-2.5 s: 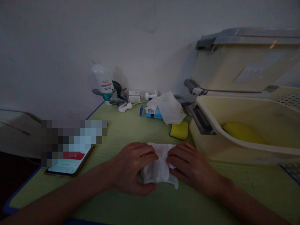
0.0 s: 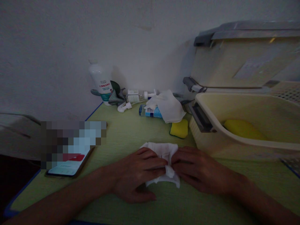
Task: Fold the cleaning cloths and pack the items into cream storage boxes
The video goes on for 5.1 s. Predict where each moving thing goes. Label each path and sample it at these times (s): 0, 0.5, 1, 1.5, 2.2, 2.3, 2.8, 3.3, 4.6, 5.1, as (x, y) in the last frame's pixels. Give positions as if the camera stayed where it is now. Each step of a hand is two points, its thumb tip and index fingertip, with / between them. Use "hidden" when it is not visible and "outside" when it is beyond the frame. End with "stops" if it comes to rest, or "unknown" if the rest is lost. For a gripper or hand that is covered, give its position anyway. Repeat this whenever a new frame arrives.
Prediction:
white cleaning cloth: (165, 162) (165, 162) (166, 163) (159, 164) (159, 164) (160, 164) (159, 164) (160, 163) (165, 158) (164, 158)
left hand: (156, 198)/(165, 176) (154, 195)/(161, 179) (153, 196)/(168, 179) (139, 154)/(151, 158) (146, 164)/(144, 169) (148, 164)/(146, 169) (143, 178)/(149, 176) (149, 172)/(156, 170) (154, 176)/(165, 165) (153, 173)/(164, 166)
right hand: (176, 170)/(172, 174) (173, 172)/(171, 173) (174, 170)/(176, 176) (172, 171)/(166, 171) (172, 172)/(167, 172) (172, 171)/(166, 172) (170, 179)/(162, 171) (168, 186)/(159, 169) (178, 154)/(171, 154) (171, 169)/(168, 165)

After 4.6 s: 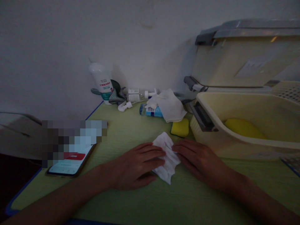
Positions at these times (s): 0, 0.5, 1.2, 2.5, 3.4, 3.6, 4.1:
white cleaning cloth: (166, 157) (165, 158) (164, 152) (164, 152) (163, 157) (165, 157) (164, 154)
left hand: (156, 175)/(166, 165) (154, 172)/(165, 165) (153, 178)/(163, 160) (150, 165)/(165, 157) (157, 154)/(160, 158) (161, 147)/(161, 152) (161, 139)/(160, 143)
right hand: (179, 153)/(172, 153) (173, 168)/(169, 164) (169, 175)/(164, 173) (175, 165)/(169, 166) (173, 162)/(170, 162) (173, 158)/(174, 160) (174, 153)/(171, 155)

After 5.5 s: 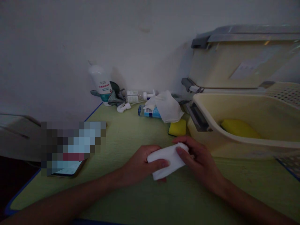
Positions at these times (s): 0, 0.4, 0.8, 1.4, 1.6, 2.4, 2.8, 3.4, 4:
white cleaning cloth: (168, 160) (170, 161) (174, 160) (173, 151) (176, 150) (171, 152) (169, 154) (171, 145) (169, 163)
left hand: (171, 161)/(165, 161) (172, 177)/(169, 166) (176, 179)/(173, 167) (175, 161)/(166, 151) (174, 156)/(172, 160) (161, 148)/(165, 150) (159, 142)/(153, 158) (161, 146)/(161, 143) (158, 156)/(166, 155)
right hand: (176, 148)/(172, 145) (175, 152)/(175, 149) (179, 144)/(180, 142) (173, 149)/(173, 150) (175, 146)/(177, 150) (170, 151)/(175, 151) (168, 154)/(174, 154) (170, 148)/(172, 142) (171, 170)/(170, 164)

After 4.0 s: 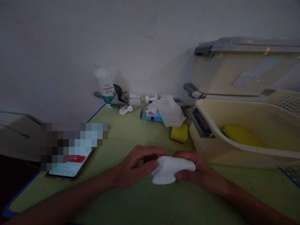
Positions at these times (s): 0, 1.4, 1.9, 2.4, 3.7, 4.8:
white cleaning cloth: (172, 169) (170, 164) (165, 164) (168, 167) (169, 170) (172, 152)
left hand: (160, 162)/(168, 160) (165, 156)/(157, 165) (158, 145)/(157, 159) (170, 168)/(162, 164) (167, 183)/(163, 165) (171, 172)/(169, 156)
right hand: (173, 176)/(172, 169) (166, 171)/(171, 173) (168, 169)/(165, 173) (166, 173)/(169, 173) (169, 182)/(170, 170) (177, 163)/(170, 150)

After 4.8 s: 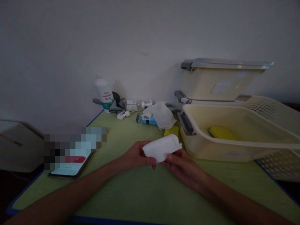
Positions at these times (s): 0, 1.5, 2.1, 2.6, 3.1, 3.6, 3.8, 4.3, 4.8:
white cleaning cloth: (162, 148) (244, 116) (207, 151) (211, 155) (207, 151) (207, 150) (209, 153) (209, 158) (207, 155)
left hand: (161, 163)/(160, 153) (222, 160)/(201, 157) (220, 156)/(200, 161) (222, 157)/(200, 163) (213, 152)/(200, 161) stops
right hand: (166, 156)/(162, 147) (248, 114)/(251, 117) (213, 144)/(212, 141) (209, 145)/(207, 151) (210, 145)/(211, 143) (211, 141)/(210, 146) (204, 143)/(200, 141) (220, 162)/(208, 152) (217, 162)/(202, 146)

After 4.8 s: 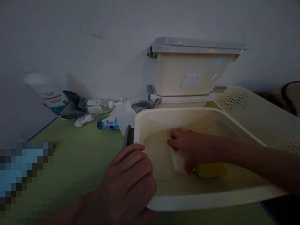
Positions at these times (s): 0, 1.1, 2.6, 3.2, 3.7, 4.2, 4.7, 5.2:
white cleaning cloth: (179, 160) (177, 144) (172, 137) stops
left hand: (163, 185)/(149, 193) (148, 165)/(160, 163) (60, 87)/(21, 74) (75, 104)/(61, 101) (60, 94)/(54, 86) (99, 103)/(98, 99) (102, 113)/(94, 101) (100, 112)/(94, 99)
right hand: (187, 170)/(173, 150) (186, 151)/(178, 142) (106, 176)/(104, 181) stops

